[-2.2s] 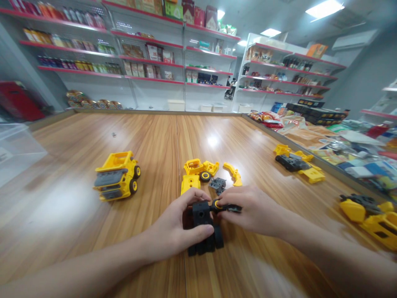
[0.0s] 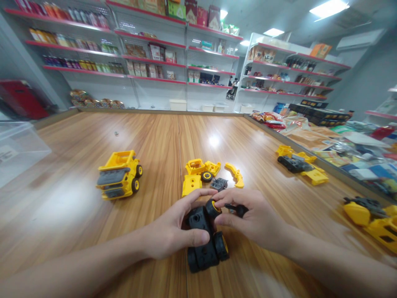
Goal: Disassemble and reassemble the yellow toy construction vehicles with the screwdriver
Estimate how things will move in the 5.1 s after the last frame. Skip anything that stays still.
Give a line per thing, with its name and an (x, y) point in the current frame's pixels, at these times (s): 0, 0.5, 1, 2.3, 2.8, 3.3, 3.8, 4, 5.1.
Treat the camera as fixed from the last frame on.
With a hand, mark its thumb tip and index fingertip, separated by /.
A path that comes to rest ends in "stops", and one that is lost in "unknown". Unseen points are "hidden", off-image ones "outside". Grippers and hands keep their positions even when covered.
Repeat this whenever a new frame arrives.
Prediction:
black screwdriver: (236, 209) (234, 212) (234, 214) (232, 213) (231, 216) stops
black wheel with yellow hub: (213, 208) (212, 215) (209, 211) (209, 218) stops
left hand: (212, 238)/(218, 195) (212, 240)/(221, 199) (211, 220)/(215, 206) (211, 229)/(215, 212) stops
right hand: (216, 221)/(217, 209) (213, 230)/(219, 213) (215, 229)/(216, 211) (226, 219)/(224, 219) (223, 222)/(223, 220) (222, 222)/(224, 225) stops

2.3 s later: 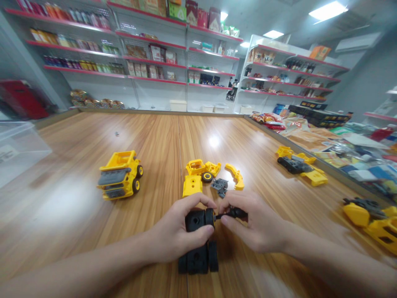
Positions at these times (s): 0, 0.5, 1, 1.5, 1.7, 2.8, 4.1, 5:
left hand: (212, 230)/(215, 212) (212, 230)/(216, 213) (211, 231)/(216, 213) (212, 230)/(216, 213) (212, 231)/(216, 213) (212, 231)/(216, 214) (208, 221)/(211, 207) (210, 223)/(212, 209)
right hand: (226, 220)/(225, 219) (224, 222)/(224, 220) (223, 222)/(225, 225) (223, 223)/(226, 226) (224, 224)/(225, 225) (223, 223)/(224, 226) (223, 209)/(218, 210) (228, 207)/(235, 218)

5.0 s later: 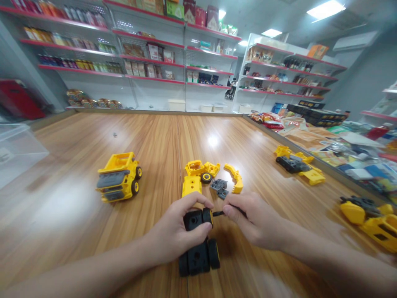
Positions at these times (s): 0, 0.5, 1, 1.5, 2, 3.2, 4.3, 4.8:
black toy vehicle chassis: (196, 242) (210, 262) (200, 229) (207, 217) (194, 192) (183, 202) (188, 206) (189, 209)
black screwdriver: (227, 212) (244, 185) (216, 177) (218, 171) (244, 183) (229, 215) (224, 222) (224, 207)
black wheel with yellow hub: (208, 218) (208, 227) hidden hidden hidden hidden hidden hidden
black wheel with yellow hub: (206, 178) (206, 178) (206, 178) (213, 171) (226, 173) (204, 211) (205, 222) (208, 226)
left hand: (209, 224)/(211, 210) (215, 231)/(215, 225) (200, 198)/(204, 207) (198, 207)/(216, 207) (188, 190)/(205, 187) (164, 182)/(211, 193) (197, 209)/(207, 205) (201, 211)/(216, 209)
right hand: (227, 208)/(234, 219) (237, 184)/(239, 189) (212, 180)/(215, 176) (212, 177)/(219, 171) (228, 182)/(229, 167) (212, 221)/(205, 202) (210, 237)/(214, 229) (208, 231)/(217, 215)

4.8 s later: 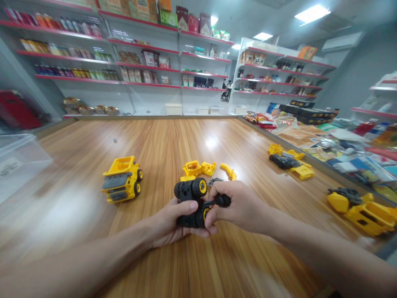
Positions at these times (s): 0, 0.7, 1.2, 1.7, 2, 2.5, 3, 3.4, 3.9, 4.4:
black screwdriver: (219, 201) (218, 207) (220, 209) (220, 206) (221, 206) (220, 205) (220, 202) (221, 203) (223, 205) (223, 199)
left hand: (198, 204)/(212, 203) (194, 205)/(206, 211) (191, 202)/(205, 207) (194, 201)/(205, 207) (193, 201)/(206, 205) (193, 202)/(206, 205) (195, 200)/(206, 204) (196, 201)/(206, 204) (194, 201)/(206, 205) (191, 199)/(202, 202)
right hand: (205, 222)/(213, 208) (205, 214)/(210, 216) (204, 223)/(212, 216) (202, 220)/(214, 213) (203, 222)/(212, 212) (201, 223)/(214, 214) (203, 222)/(216, 210) (205, 222)/(216, 208) (207, 218)/(219, 209) (222, 209)/(219, 207)

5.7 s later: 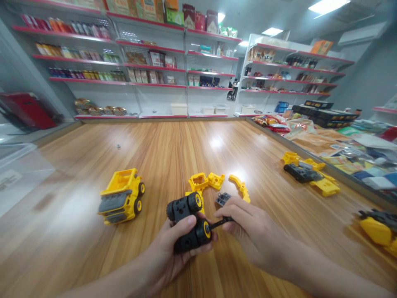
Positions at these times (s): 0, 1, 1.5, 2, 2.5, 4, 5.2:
black toy vehicle chassis: (185, 223) (187, 221) (187, 219) (187, 220) (190, 226) (195, 226) (195, 226)
black screwdriver: (223, 221) (227, 214) (228, 212) (227, 214) (231, 229) (232, 236) (231, 239)
black wheel with yellow hub: (204, 231) (203, 228) (204, 225) (204, 227) (208, 236) (211, 238) (212, 238)
left hand: (197, 219)/(200, 218) (199, 215)/(202, 215) (197, 213)/(201, 213) (197, 212)/(202, 214) (203, 221)/(207, 220) (206, 222)/(208, 221) (206, 226)/(212, 224)
right hand: (230, 228)/(219, 224) (228, 222)/(226, 213) (231, 215)/(224, 206) (228, 221)/(224, 213) (224, 235)/(225, 234) (226, 238)/(223, 244) (225, 241)/(225, 249)

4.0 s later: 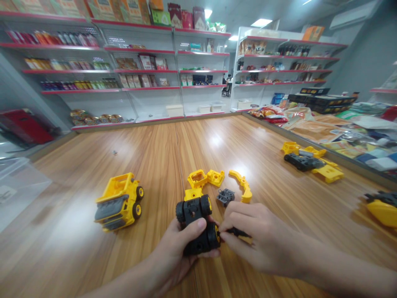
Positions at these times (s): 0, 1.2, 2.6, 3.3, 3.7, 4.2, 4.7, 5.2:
black toy vehicle chassis: (196, 225) (196, 225) (199, 221) (199, 229) (209, 243) (211, 266) (212, 261) (212, 258)
black screwdriver: (234, 232) (234, 235) (229, 232) (241, 201) (245, 198) (238, 208) (240, 199) (241, 199)
black wheel with yellow hub: (214, 235) (215, 235) (214, 234) (216, 243) hidden hidden hidden hidden
left hand: (207, 220)/(210, 219) (207, 224)/(214, 222) (208, 231)/(215, 220) (200, 227)/(214, 219) (215, 236)/(213, 213) (211, 240)/(215, 225) (224, 287)/(235, 255) (197, 212)/(204, 200)
right hand: (229, 234)/(226, 240) (228, 237)/(228, 245) (227, 235)/(230, 244) (238, 203)/(234, 208) (240, 196)/(238, 197) (234, 208)/(229, 208) (237, 197)/(227, 196) (237, 196)/(226, 196)

